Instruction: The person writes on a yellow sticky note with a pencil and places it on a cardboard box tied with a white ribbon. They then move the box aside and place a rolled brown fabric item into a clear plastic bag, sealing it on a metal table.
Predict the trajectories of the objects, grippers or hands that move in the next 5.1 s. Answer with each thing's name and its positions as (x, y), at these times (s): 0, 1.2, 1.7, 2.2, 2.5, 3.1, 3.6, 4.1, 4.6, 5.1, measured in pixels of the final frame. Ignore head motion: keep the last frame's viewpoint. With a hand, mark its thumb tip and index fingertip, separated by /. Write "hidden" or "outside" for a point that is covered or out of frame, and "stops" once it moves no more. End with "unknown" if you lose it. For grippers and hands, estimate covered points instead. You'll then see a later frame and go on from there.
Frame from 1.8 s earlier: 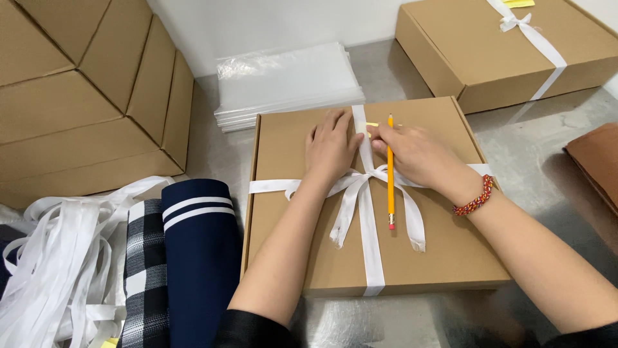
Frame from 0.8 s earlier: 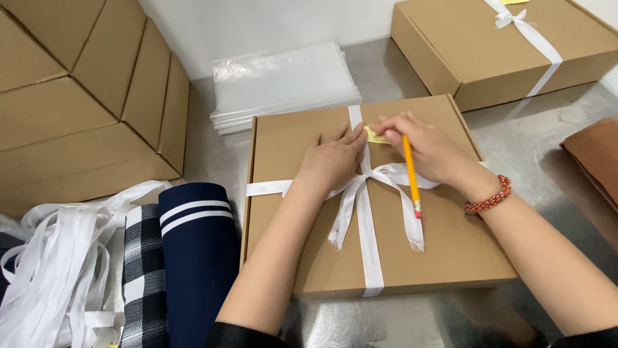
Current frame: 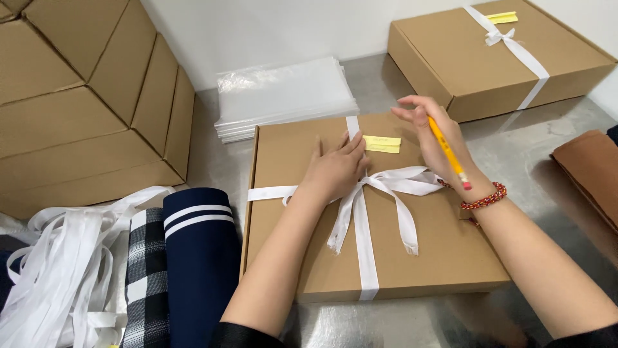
yellow pencil: (446, 149) (109, 320) (126, 293) stops
yellow sticky note: (382, 144) (382, 144) (382, 144) (377, 138) (376, 137) (408, 41) outside outside outside outside
cardboard box tied with white ribbon: (369, 201) (369, 201) (369, 201) (363, 198) (363, 201) (414, 132) outside outside outside (440, 1)
left hand: (367, 160)/(363, 143) (100, 341)/(94, 347) (182, 234)/(180, 228) (252, 212)/(258, 220) (253, 216)/(256, 214) (267, 178)/(278, 174) (452, 4)/(406, 24) (478, 7)/(432, 25) (484, 15)/(438, 33) (449, 84)/(429, 88)
right hand: (416, 106)/(397, 101) (197, 268)/(166, 233) (459, 203)/(466, 160) (499, 233)/(477, 231) (502, 233)/(482, 228) (597, 137)/(591, 137) (569, 69)/outside (481, 97)/(521, 62) (468, 104)/(493, 70) (457, 112)/(492, 67)

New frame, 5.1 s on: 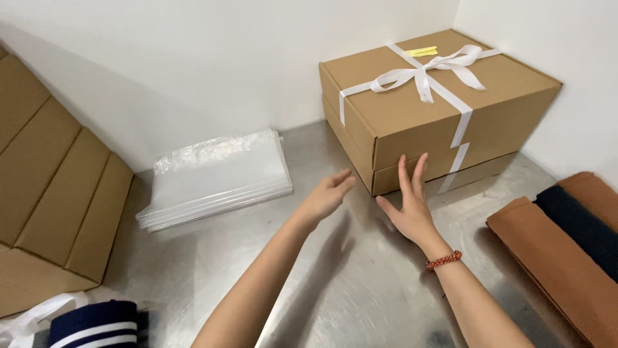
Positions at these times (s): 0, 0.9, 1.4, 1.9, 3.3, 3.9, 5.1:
clear plastic zip bag: (217, 174) (217, 174) (217, 174) (216, 173) (211, 190) (237, 241) (245, 295)
left hand: (355, 176)/(346, 173) (13, 306)/(17, 272) (151, 232)/(151, 224) (162, 227)/(152, 213) (128, 206)/(124, 182) (143, 211)/(127, 189) outside
right hand: (376, 197)/(401, 152) (164, 292)/(160, 248) (274, 233)/(283, 200) (289, 186)/(297, 172) (302, 172)/(296, 169) (319, 188)/(323, 193) (279, 340)/(269, 329)

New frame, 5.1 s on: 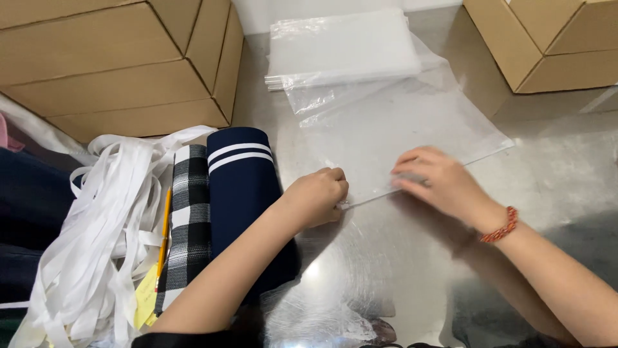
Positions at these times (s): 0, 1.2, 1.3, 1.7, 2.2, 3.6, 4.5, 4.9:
clear plastic zip bag: (391, 130) (388, 113) (386, 120) (388, 122) (406, 108) (407, 65) (429, 93) (418, 114)
left hand: (331, 208)/(339, 194) (314, 166)/(311, 167) (315, 186)/(318, 159) (395, 175)/(398, 162) (369, 143)/(391, 129) (381, 125)/(406, 115) (372, 137)/(397, 119) (376, 143)/(412, 137)
right hand: (400, 184)/(393, 174) (499, 138)/(502, 132) (498, 142)/(496, 138) (508, 143)/(504, 137) (540, 130)/(533, 104) (340, 82)/(347, 12) (365, 130)/(371, 84) (561, 156)/(550, 154)

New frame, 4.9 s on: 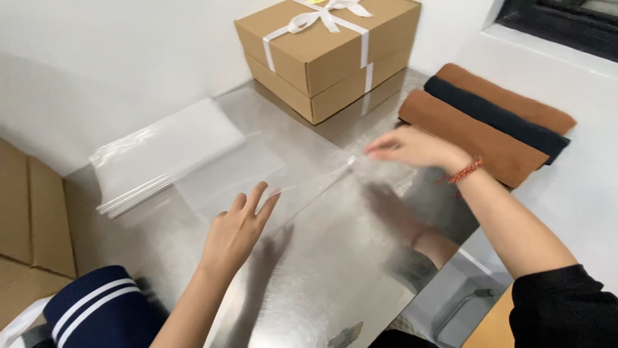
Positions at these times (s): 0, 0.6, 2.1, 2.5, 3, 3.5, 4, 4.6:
clear plastic zip bag: (266, 174) (269, 161) (265, 168) (262, 178) (276, 203) (283, 200) (285, 218) (288, 217)
rolled brown fabric: (470, 137) (455, 136) (303, 175) (269, 168) (254, 176) (252, 175) (234, 157) (221, 156)
left hand: (248, 214)/(272, 193) (262, 222)/(283, 190) (270, 220)/(283, 190) (293, 241)/(304, 219) (257, 284)/(263, 245) (227, 265)/(200, 269) (266, 312)/(217, 269) (249, 309)/(226, 273)
right hand: (372, 154)/(369, 153) (439, 139)/(451, 124) (308, 151)/(305, 161) (271, 149)/(276, 156) (247, 158)/(257, 170) (242, 158)/(249, 172) (224, 149)/(233, 163) (220, 161)/(222, 165)

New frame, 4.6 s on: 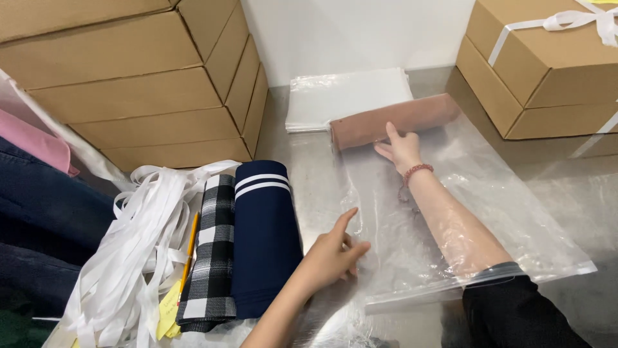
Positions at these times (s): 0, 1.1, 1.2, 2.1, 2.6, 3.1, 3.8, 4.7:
clear plastic zip bag: (439, 198) (431, 215) (425, 213) (423, 213) (425, 206) (422, 198) (418, 203) (412, 198)
left hand: (365, 247)/(357, 211) (394, 167)/(381, 139) (395, 171)/(382, 144) (372, 186)/(344, 172) (387, 192)/(369, 175) (447, 229)/(442, 209) (544, 253)/(541, 230) (525, 228)/(521, 234)
right hand: (390, 125)/(386, 131) (413, 158)/(412, 127) (396, 164)/(394, 133) (453, 166)/(452, 149) (405, 194)/(402, 175) (480, 248)/(466, 237) (557, 207)/(538, 210) (540, 223)/(533, 224)

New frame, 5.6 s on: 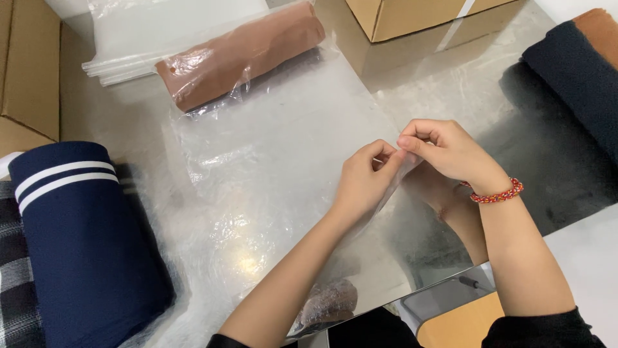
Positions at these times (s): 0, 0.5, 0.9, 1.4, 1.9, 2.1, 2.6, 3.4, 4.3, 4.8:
clear plastic zip bag: (285, 150) (280, 145) (298, 146) (281, 152) (279, 148) (280, 145) (283, 138) (285, 167) (282, 155) (264, 131)
left hand: (404, 158)/(400, 168) (384, 179)/(378, 190) (354, 199)/(351, 211) (395, 187)/(386, 197) (387, 180)/(384, 194) (393, 178)/(381, 188) (295, 225)/(290, 232) (178, 194)/(183, 181) (183, 157)/(193, 163) (146, 117)/(153, 131)
right hand: (401, 140)/(403, 153) (407, 153)/(403, 158) (432, 133)/(430, 141) (405, 152)/(403, 154) (406, 164)/(403, 167) (403, 160)/(402, 166) (417, 142)/(418, 152) (409, 103)/(400, 113) (364, 88)/(361, 106) (369, 59)/(364, 79)

